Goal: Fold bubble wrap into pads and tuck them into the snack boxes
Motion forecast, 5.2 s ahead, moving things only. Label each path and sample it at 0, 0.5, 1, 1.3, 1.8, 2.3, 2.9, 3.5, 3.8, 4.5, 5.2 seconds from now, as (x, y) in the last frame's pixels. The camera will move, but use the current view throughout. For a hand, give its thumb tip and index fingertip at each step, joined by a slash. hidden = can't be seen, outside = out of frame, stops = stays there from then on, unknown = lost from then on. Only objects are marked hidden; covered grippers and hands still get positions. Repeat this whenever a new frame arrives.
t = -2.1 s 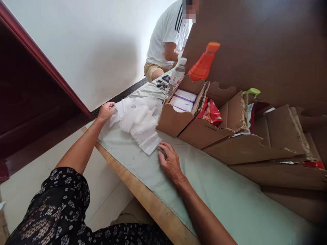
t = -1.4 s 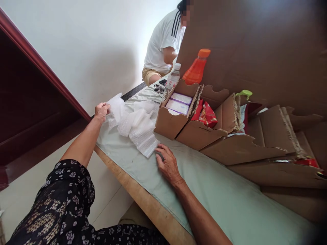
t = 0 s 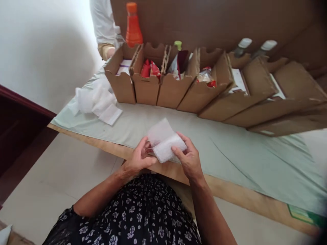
long bubble wrap strip: (165, 141) (176, 146) (158, 140) (157, 143) (158, 152) (157, 152) (160, 152) (162, 152) (159, 153) (159, 155) (175, 152)
cardboard box with red snack packets: (291, 117) (291, 117) (291, 117) (291, 117) (291, 117) outside (285, 131) (279, 128) stops
left hand: (160, 160)/(158, 137) (170, 142)/(168, 138) (152, 135)/(150, 135) (144, 139)/(143, 138) (140, 141)/(137, 138) (140, 141)/(138, 139) (140, 142)/(138, 140) (134, 142)/(129, 138) (131, 143)/(126, 136) (132, 143)/(127, 137) (135, 145)/(132, 134)
right hand: (170, 146)/(173, 135) (206, 156)/(205, 141) (190, 155)/(189, 148) (186, 151)/(193, 141) (263, 164)/(262, 154) (321, 132)/outside (278, 103)/(265, 107) (202, 164)/(197, 160) (228, 158)/(221, 155) (222, 149)/(217, 148) (210, 152)/(208, 153)

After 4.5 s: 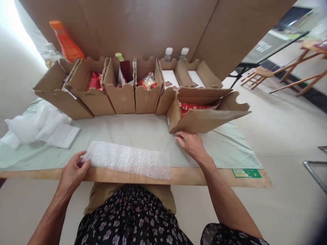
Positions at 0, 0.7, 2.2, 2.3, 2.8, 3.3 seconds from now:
long bubble wrap strip: (127, 161) (136, 154) (141, 152) (141, 151) (128, 152) (127, 146)
left hand: (91, 159)/(87, 153) (92, 161)/(89, 148) (102, 147)/(103, 139) (105, 144)/(106, 135) (101, 152)/(103, 144) (102, 173)/(108, 163)
right hand: (175, 137)/(173, 137) (166, 143)/(165, 144) (182, 157)/(181, 150) (174, 151)/(176, 145) (162, 137)/(156, 136) (142, 136)/(137, 126)

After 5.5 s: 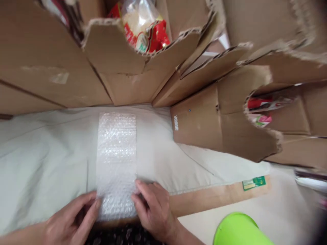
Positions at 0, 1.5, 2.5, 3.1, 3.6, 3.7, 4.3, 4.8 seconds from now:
long bubble wrap strip: (117, 165) (94, 178) (61, 135) stops
short bubble wrap strip: hidden hidden hidden hidden hidden hidden outside (34, 205)
left hand: (99, 201)/(99, 197) (54, 216)/(49, 182) outside outside outside outside unknown
right hand: (136, 194)/(135, 178) (85, 239)/(77, 221) (107, 195)/(103, 185) (94, 195)/(92, 186) (95, 195)/(93, 185) (94, 195)/(92, 186) (94, 194)/(93, 184) (72, 243)/(81, 186)

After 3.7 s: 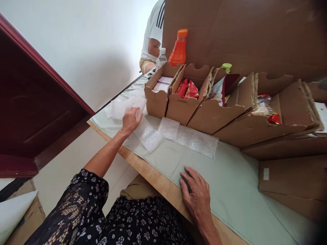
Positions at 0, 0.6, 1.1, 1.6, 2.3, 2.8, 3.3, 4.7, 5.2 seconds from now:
short bubble wrap strip: hidden (115, 113) (174, 156) (219, 196) (213, 193) (213, 191) (221, 201) (227, 200) (225, 199)
left hand: (139, 113)/(139, 108) (113, 106)/(113, 105) (167, 180)/(168, 182) (188, 188)/(192, 190) (194, 200)/(203, 186) (194, 202)/(205, 192) (200, 202)/(211, 196) (205, 197)/(214, 188) (209, 199)/(213, 196)
right hand: (182, 179)/(180, 174) (182, 178)/(180, 174) (186, 186)/(193, 165) (257, 225)/(254, 216) (254, 237)/(263, 224) outside/(247, 223) outside/(256, 239) (227, 233)/(228, 221) (236, 226)/(236, 215)

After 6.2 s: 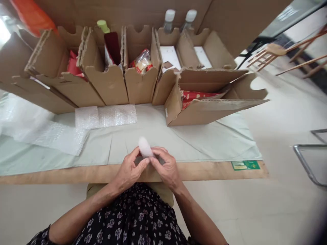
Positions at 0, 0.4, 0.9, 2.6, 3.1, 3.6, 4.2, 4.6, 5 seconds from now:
short bubble wrap strip: (146, 148) (172, 163) (255, 80) hidden (169, 147) (169, 147) (169, 147) hidden hidden
cardboard box with red snack packets: (211, 99) (211, 99) (217, 100) (199, 124) (194, 128) (226, 128) (248, 116) (238, 75) (232, 76)
left hand: (148, 158)/(150, 151) (169, 164)/(173, 161) (197, 113)/(206, 117) (174, 159)/(168, 127) (171, 172)/(155, 136) (195, 180)/(202, 150) (212, 140)/(221, 117) (205, 121)/(211, 101) (198, 129)/(204, 124)
right hand: (152, 156)/(149, 151) (177, 162)/(172, 158) (263, 87)/(276, 78) (224, 143)/(231, 133) (256, 137)/(234, 117) (291, 124)/(256, 107) (226, 139)/(227, 131) (225, 103)/(226, 94) (222, 101)/(222, 92)

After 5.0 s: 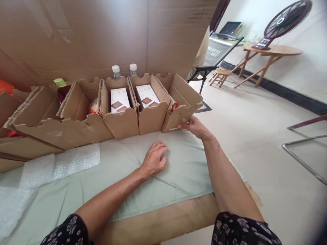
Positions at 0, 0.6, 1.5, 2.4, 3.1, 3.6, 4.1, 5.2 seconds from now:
long bubble wrap strip: (61, 164) (61, 164) (61, 164) (61, 164) (58, 174) (99, 192) (99, 192) (107, 185)
cardboard box with red snack packets: (180, 102) (172, 96) stops
cardboard box with white carton: (150, 103) (149, 105) (209, 209) (143, 136) stops
left hand: (164, 156)/(169, 149) (139, 221)/(151, 209) (150, 205)/(147, 162) (108, 178)/(108, 157) (33, 208)/(32, 194) (72, 197)/(77, 192) (60, 196)/(67, 193) (86, 195)/(90, 177)
right hand: (177, 125)/(177, 116) (151, 113)/(147, 108) unknown

